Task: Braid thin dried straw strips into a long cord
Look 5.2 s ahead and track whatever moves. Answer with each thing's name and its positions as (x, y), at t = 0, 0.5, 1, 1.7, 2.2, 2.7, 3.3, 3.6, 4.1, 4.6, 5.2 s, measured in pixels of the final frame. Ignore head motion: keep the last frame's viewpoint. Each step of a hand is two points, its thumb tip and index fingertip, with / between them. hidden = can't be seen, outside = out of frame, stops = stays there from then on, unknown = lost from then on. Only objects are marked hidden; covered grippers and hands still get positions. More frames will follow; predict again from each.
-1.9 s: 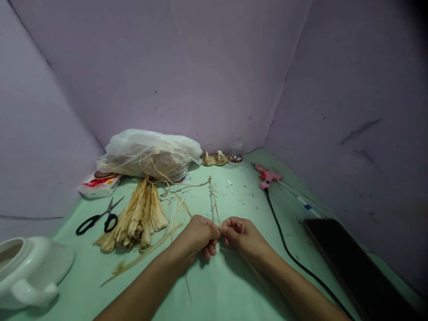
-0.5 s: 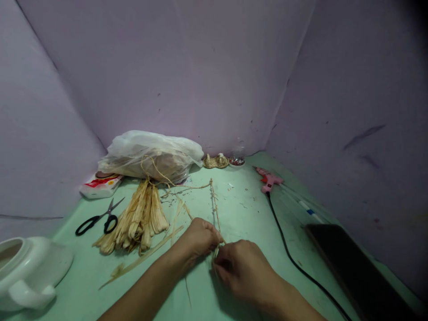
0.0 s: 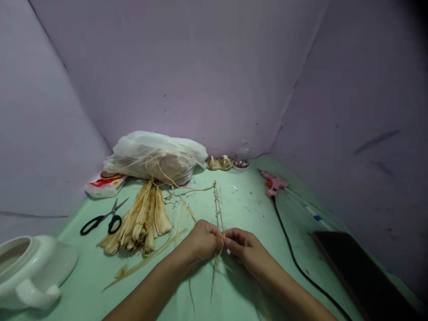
long dried straw strip: (191, 290) (191, 290) (191, 290) (199, 281) (216, 289) (227, 292) (233, 294) (238, 294) (241, 289) (226, 287) (231, 283)
left hand: (222, 247)/(223, 248) (212, 247)/(216, 254) (177, 221)/(176, 225) (212, 243)/(210, 247) (224, 248)/(218, 254) (223, 246)/(220, 240) (224, 245)/(220, 246) (222, 246)/(218, 254) (229, 242)/(228, 248) (229, 245)/(230, 250) (233, 238)/(227, 246)
right hand: (220, 240)/(222, 244) (225, 243)/(226, 247) (225, 238)/(227, 248) (225, 237)/(227, 245) (226, 239)/(225, 242) (226, 239)/(225, 245) (226, 240)/(227, 247) (226, 237)/(226, 244) (228, 234)/(228, 240) (226, 237)/(225, 245) (231, 237)/(228, 240)

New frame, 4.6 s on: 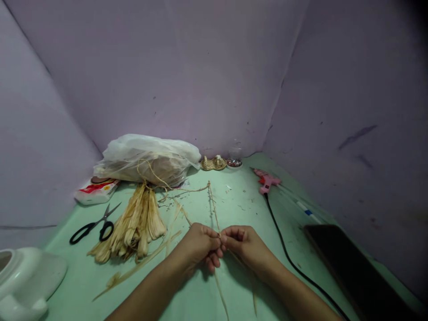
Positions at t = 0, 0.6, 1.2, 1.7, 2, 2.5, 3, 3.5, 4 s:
left hand: (222, 245)/(224, 249) (226, 237)/(220, 246) (224, 240)/(224, 249) (222, 242)/(228, 251) (222, 244)/(225, 252) (228, 242)/(228, 250) (227, 243)/(225, 252) (221, 248)/(220, 257) (231, 284)/(234, 282)
right hand: (218, 237)/(219, 245) (224, 236)/(222, 240) (228, 241)/(224, 244) (233, 248)/(231, 252) (237, 256)/(230, 259) (245, 302)/(252, 312) (227, 242)/(229, 248) (230, 246)/(231, 248) (226, 248)/(227, 251)

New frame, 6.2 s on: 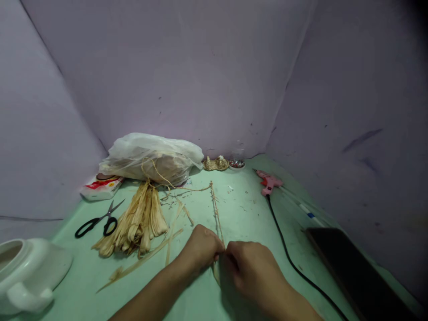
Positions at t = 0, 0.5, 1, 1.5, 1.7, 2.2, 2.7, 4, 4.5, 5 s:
left hand: (220, 251)/(223, 255) (220, 253)/(223, 255) (221, 251)/(221, 253) (221, 250)/(222, 255) (222, 251)/(228, 260) (216, 258)/(218, 266) (217, 239)/(217, 236) (226, 247)/(224, 251) (221, 252)/(225, 256) (221, 255)/(223, 254)
right hand: (229, 257)/(227, 263) (235, 235)/(237, 243) (224, 251)/(222, 245) (223, 242)/(223, 252) (222, 243)/(223, 256) (222, 242)/(223, 250) (221, 241)/(228, 251) (230, 250)/(227, 248) (231, 251)/(228, 255) (230, 279)/(226, 283)

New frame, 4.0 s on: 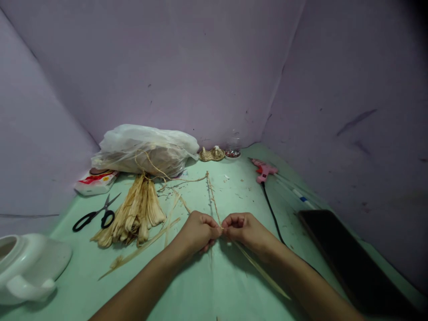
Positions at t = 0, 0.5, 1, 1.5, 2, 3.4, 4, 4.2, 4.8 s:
left hand: (221, 232)/(220, 236) (217, 237)/(221, 240) (217, 239)/(219, 238) (219, 235)/(219, 237) (217, 237)/(218, 238) (166, 217)/(167, 219) (171, 200)/(171, 202) (175, 200)/(175, 203) (178, 205)/(179, 209)
right hand: (225, 235)/(222, 233) (227, 236)/(224, 239) (225, 261)/(222, 264) (215, 232)/(216, 234) (233, 232)/(228, 231) (215, 231)/(220, 236) stops

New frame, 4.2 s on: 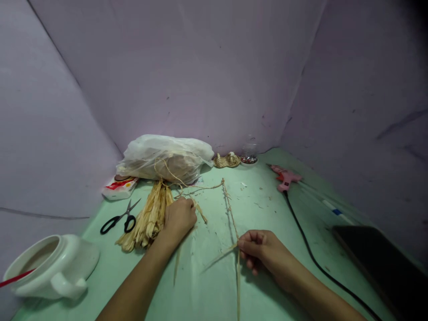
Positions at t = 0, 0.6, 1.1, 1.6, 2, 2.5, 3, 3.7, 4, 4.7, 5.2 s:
thin dried straw strip: (193, 210) (196, 213) (235, 248) (236, 246) (239, 247) (212, 281) (246, 277) (250, 289) hidden hidden hidden
left hand: (193, 207)/(192, 210) (197, 212)/(197, 217) (233, 248)/(233, 250) (234, 246)/(236, 249) (238, 255)/(238, 256) (237, 249)/(235, 258) (236, 249)/(238, 266) (242, 250)/(241, 265) (242, 251)/(241, 262) (238, 249)/(241, 239) (237, 246)/(237, 238)

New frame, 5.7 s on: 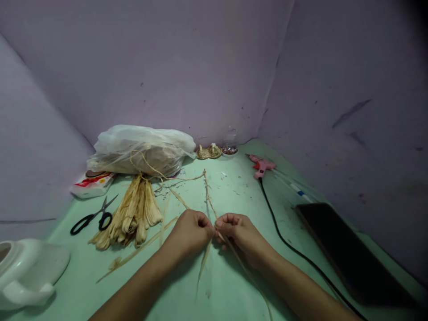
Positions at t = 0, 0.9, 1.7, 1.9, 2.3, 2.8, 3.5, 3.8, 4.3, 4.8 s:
left hand: (212, 232)/(213, 237) (209, 222)/(206, 228) (218, 224)/(216, 224) (220, 228)/(220, 228) (217, 228)/(216, 229) (217, 232)/(217, 233) (221, 231)/(220, 234) (218, 233)/(223, 236) (221, 236)/(225, 237) (221, 237)/(223, 236)
right hand: (216, 224)/(218, 227) (215, 224)/(220, 224) (216, 224)/(220, 226) (215, 225)/(219, 226) (216, 221)/(220, 224) (216, 228)/(221, 230) (224, 232)/(222, 234) (227, 232)/(224, 237) (233, 239)/(229, 245) (231, 247)/(225, 248)

